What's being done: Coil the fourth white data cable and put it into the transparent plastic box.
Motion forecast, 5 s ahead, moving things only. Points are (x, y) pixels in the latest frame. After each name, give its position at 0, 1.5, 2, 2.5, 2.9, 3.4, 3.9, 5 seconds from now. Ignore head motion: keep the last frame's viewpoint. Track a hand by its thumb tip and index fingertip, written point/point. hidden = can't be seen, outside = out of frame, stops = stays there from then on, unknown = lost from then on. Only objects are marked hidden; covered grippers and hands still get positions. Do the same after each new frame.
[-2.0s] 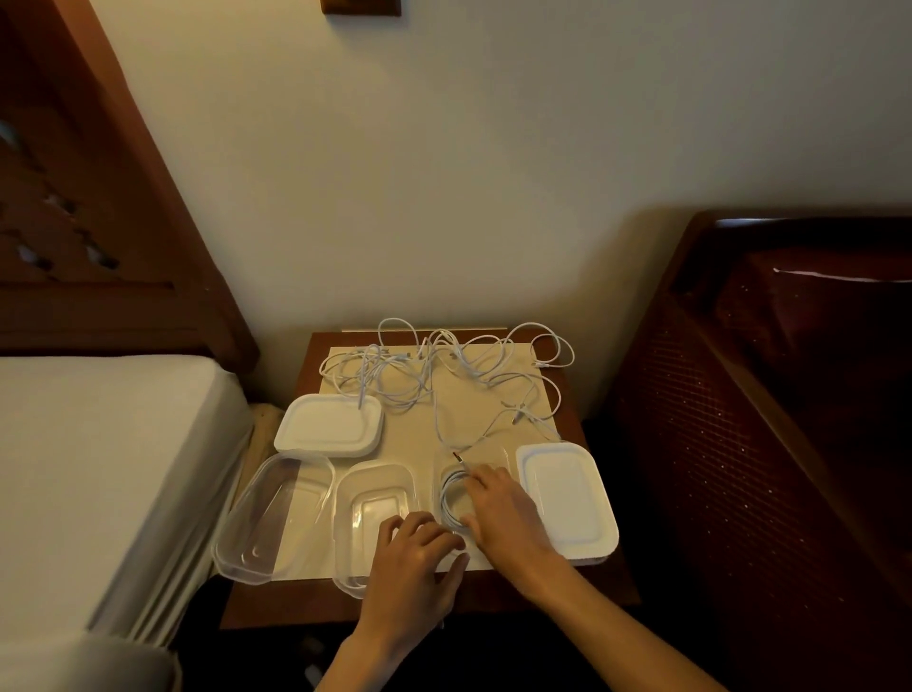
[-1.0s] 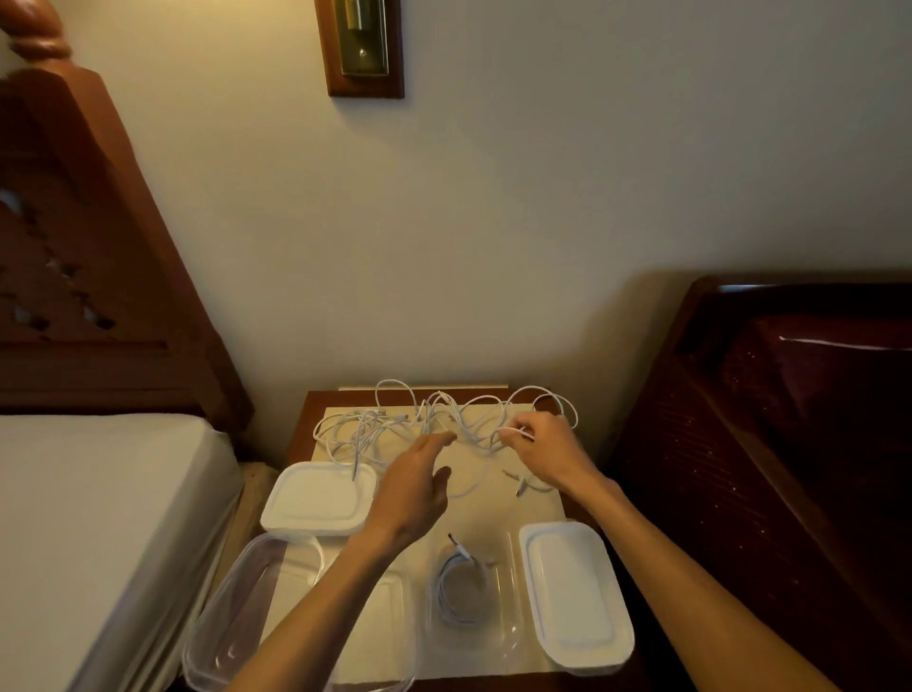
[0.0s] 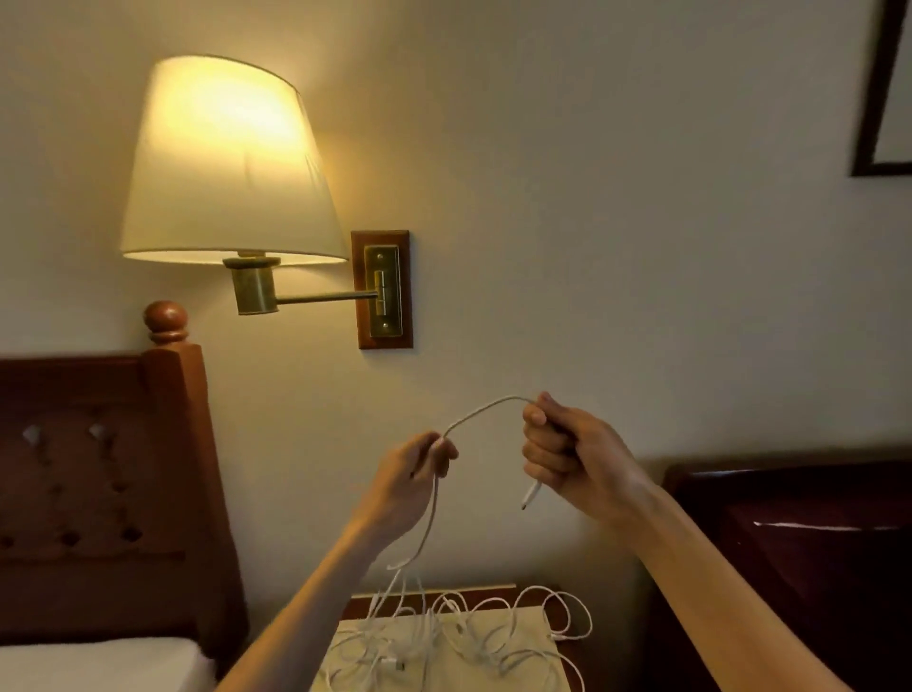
white data cable: (463, 419) (477, 447) (476, 391) (490, 408) (453, 438) (442, 453) (488, 404) (470, 469)
left hand: (441, 441)/(455, 459) (475, 426)/(470, 454) (440, 555)/(430, 583) (447, 505)/(442, 529) (439, 408)/(437, 436) (408, 395)/(411, 427) (370, 486)/(373, 508) (403, 449)/(405, 464)
right hand: (536, 395)/(537, 425) (491, 424)/(478, 478) (512, 350)/(520, 374) (506, 344)/(498, 367) (467, 402)/(457, 443) (471, 414)/(475, 448) (522, 385)/(524, 395) (505, 425)/(515, 454)

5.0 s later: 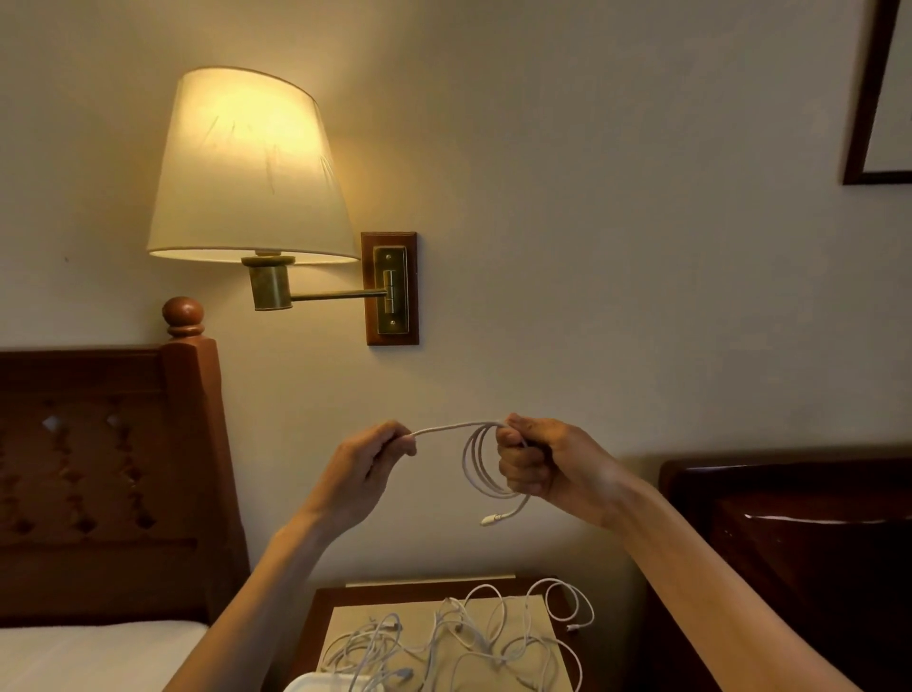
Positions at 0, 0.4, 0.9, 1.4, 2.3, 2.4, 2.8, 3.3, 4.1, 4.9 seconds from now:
white data cable: (475, 457) (457, 447) (464, 457) (466, 419) (459, 454) (445, 443) (447, 459) (446, 446) (436, 439) (453, 455)
left hand: (412, 438)/(414, 453) (433, 450)/(445, 454) (456, 426)/(477, 457) (484, 541)/(466, 575) (424, 404)/(433, 444) (410, 399)/(421, 439) (412, 421)/(426, 459) (407, 407)/(416, 450) (390, 411)/(411, 444) (410, 418)/(424, 460)
right hand: (508, 416)/(517, 442) (492, 410)/(504, 428) (491, 407)/(494, 432) (498, 375)/(493, 398) (460, 405)/(441, 439) (472, 421)/(453, 437) (493, 419)/(479, 431) (463, 443)/(473, 445) (465, 489)/(462, 449) (483, 445)/(471, 453)

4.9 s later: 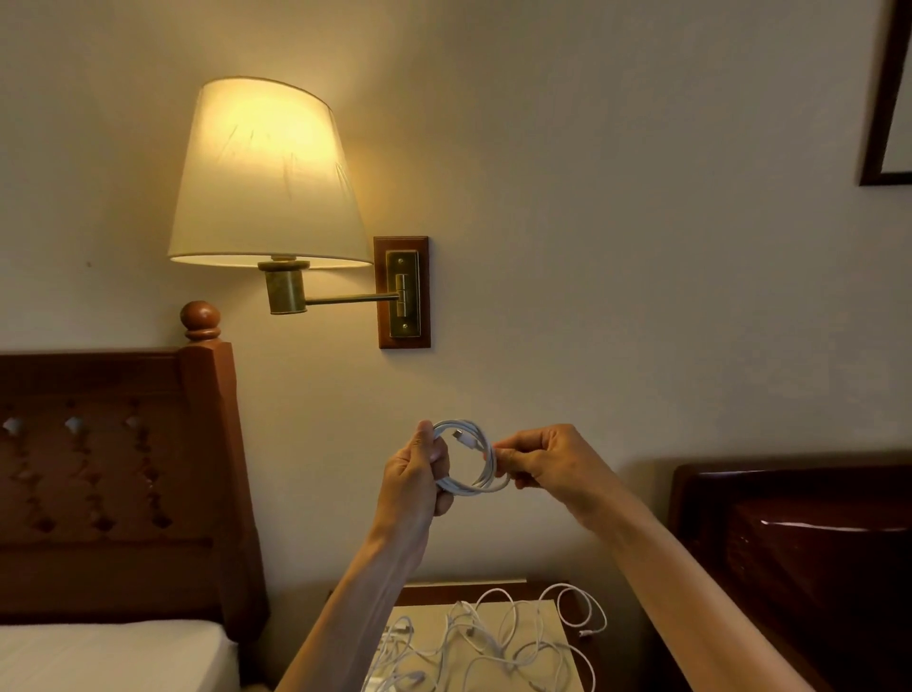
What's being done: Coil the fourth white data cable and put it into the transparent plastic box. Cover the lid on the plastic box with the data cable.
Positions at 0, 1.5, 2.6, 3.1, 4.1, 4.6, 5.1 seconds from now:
white data cable: (467, 458) (471, 464) outside outside outside stops
white plastic lid: outside outside outside outside outside (320, 668) (427, 686)
left hand: (425, 420)/(439, 463) (462, 445)/(454, 426) outside outside outside (299, 631)/(290, 628) (388, 626)/(393, 614)
right hand: (497, 448)/(485, 456) (489, 446)/(486, 423) outside outside outside outside (472, 690)/(474, 655)

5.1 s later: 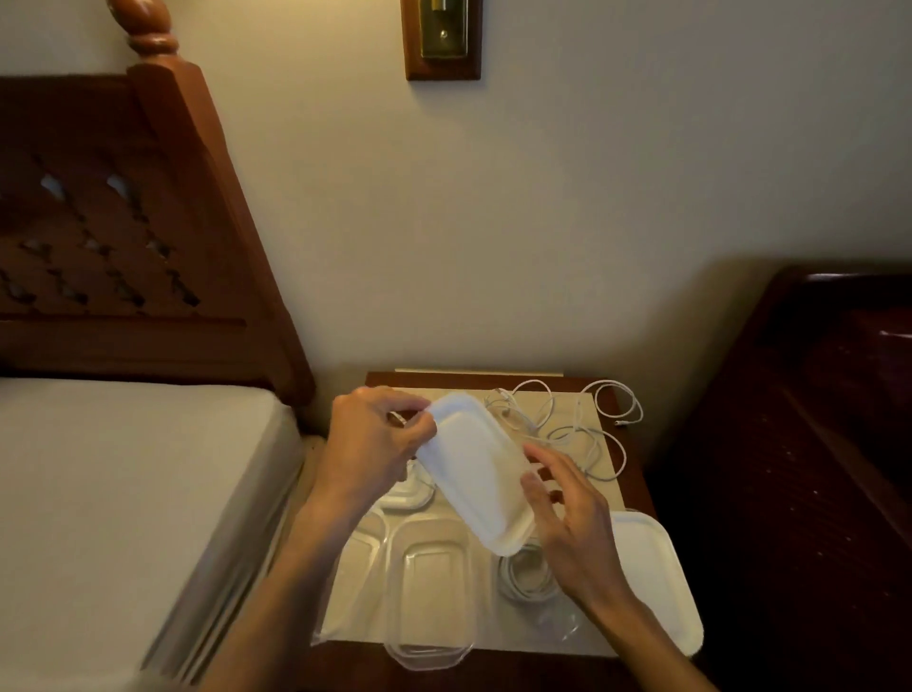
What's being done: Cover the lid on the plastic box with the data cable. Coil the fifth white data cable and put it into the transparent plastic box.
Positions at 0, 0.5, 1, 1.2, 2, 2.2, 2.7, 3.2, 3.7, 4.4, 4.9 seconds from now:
white data cable: (613, 399) (613, 399) (613, 399) (613, 399) (613, 399) (613, 399) (613, 399) (613, 399) (555, 315) (559, 213) (551, 136)
white plastic lid: (477, 472) (534, 558) (534, 565) (533, 567) (546, 568) (558, 568) (569, 551) (553, 547) (553, 547) hidden hidden
transparent plastic box: (534, 592) (534, 592) (534, 592) (534, 592) (557, 624) (575, 624) (580, 607) (556, 613) hidden hidden hidden
plastic box with white lid: (651, 578) (651, 578) (651, 578) (651, 578) (642, 582) (644, 579) (645, 553) (644, 556) (644, 556) hidden hidden
left hand: (429, 409)/(435, 399) (504, 493)/(518, 491) (503, 535)/(520, 500) (509, 547)/(511, 518) (550, 555)/(544, 509) (573, 557)/(565, 507) (585, 539)/(572, 493) (536, 451)/(543, 418) (552, 291)/(559, 292) (489, 250)/(499, 179) (504, 71)/(527, 96)
right hand: (520, 471)/(522, 441) (569, 596)/(575, 553) (557, 597)/(559, 537) (549, 591)/(555, 542) (621, 562)/(619, 535) (619, 567)/(620, 524) (625, 545)/(624, 516) (568, 447)/(557, 420) (563, 360)/(557, 370) (627, 181)/(620, 200) (643, 174)/(657, 200)

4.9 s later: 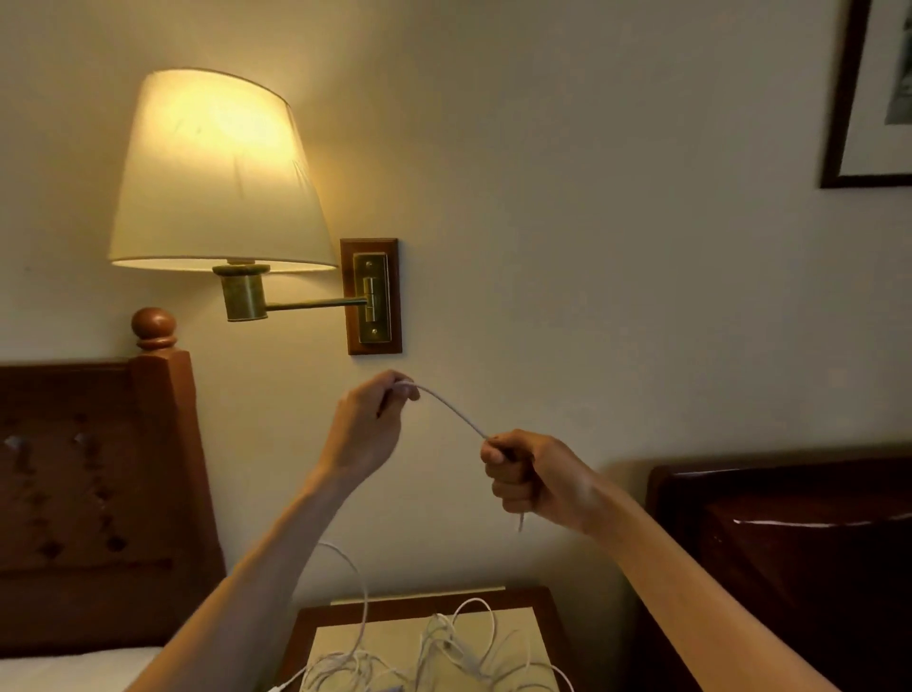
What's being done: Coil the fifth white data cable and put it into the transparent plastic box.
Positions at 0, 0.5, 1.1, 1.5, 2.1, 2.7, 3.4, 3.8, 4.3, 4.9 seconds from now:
white data cable: (445, 404) (434, 402) (462, 403) (485, 450) (443, 431) (487, 390) (449, 446) (509, 375) (498, 426) (462, 441)
left hand: (402, 383)/(417, 396) (372, 422)/(378, 442) (400, 480)/(408, 493) (473, 462)/(473, 485) (432, 384)/(429, 412) (423, 448)/(403, 479) (439, 383)/(438, 408) (395, 443)/(391, 475) (486, 458)/(462, 483) (427, 398)/(426, 425)
right hand: (496, 440)/(501, 462) (526, 407)/(504, 408) (526, 357)/(500, 371) (474, 384)/(461, 418) (485, 389)/(478, 411) (526, 346)/(513, 370) (474, 398)/(467, 434) (559, 331)/(560, 351) (480, 370)/(471, 402) (481, 384)/(469, 421)

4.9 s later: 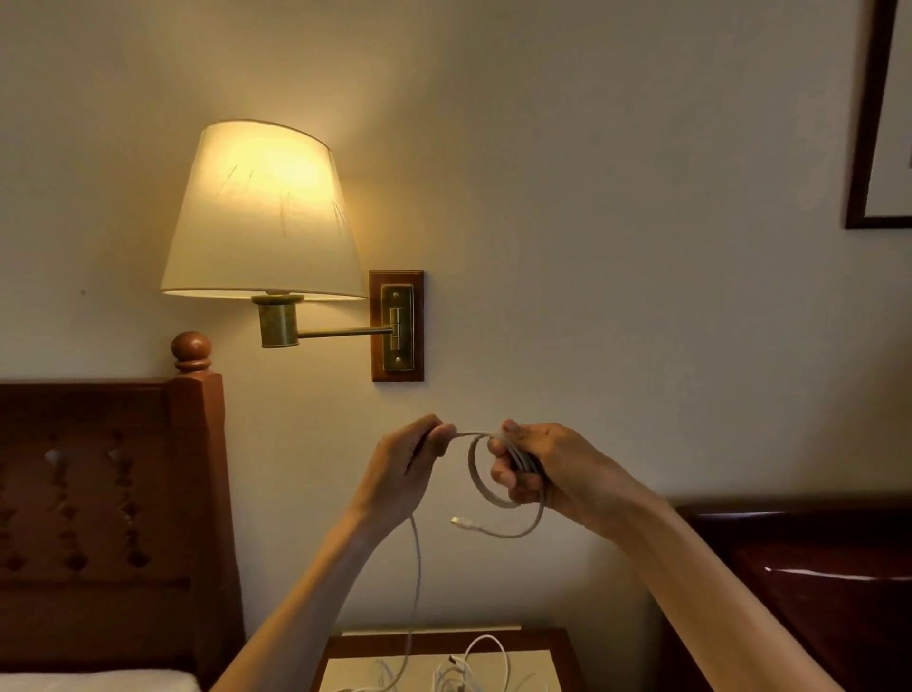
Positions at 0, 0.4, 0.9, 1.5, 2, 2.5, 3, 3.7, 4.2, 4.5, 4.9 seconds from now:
white data cable: (484, 474) (533, 412) (503, 443) (500, 452) (504, 454) (475, 480) (492, 465) (495, 450) (480, 485) (475, 497) (477, 523)
left hand: (452, 429)/(450, 456) (444, 482)/(435, 510) (497, 438)/(498, 459) (422, 444)/(418, 472) (501, 506)/(469, 540) (464, 443)/(446, 456) (380, 478)/(391, 475) (489, 533)/(489, 540) (463, 489)/(460, 473) (465, 489)/(442, 442) (476, 509)/(471, 507)
right hand: (505, 418)/(494, 454) (565, 363)/(558, 382) (500, 410)/(491, 446) (535, 397)/(526, 421) (494, 407)/(482, 435) (493, 425)/(480, 469) (522, 416)/(520, 438) (511, 398)/(497, 429) (470, 443)/(460, 477) (469, 446)/(461, 484) (457, 471)/(448, 502)

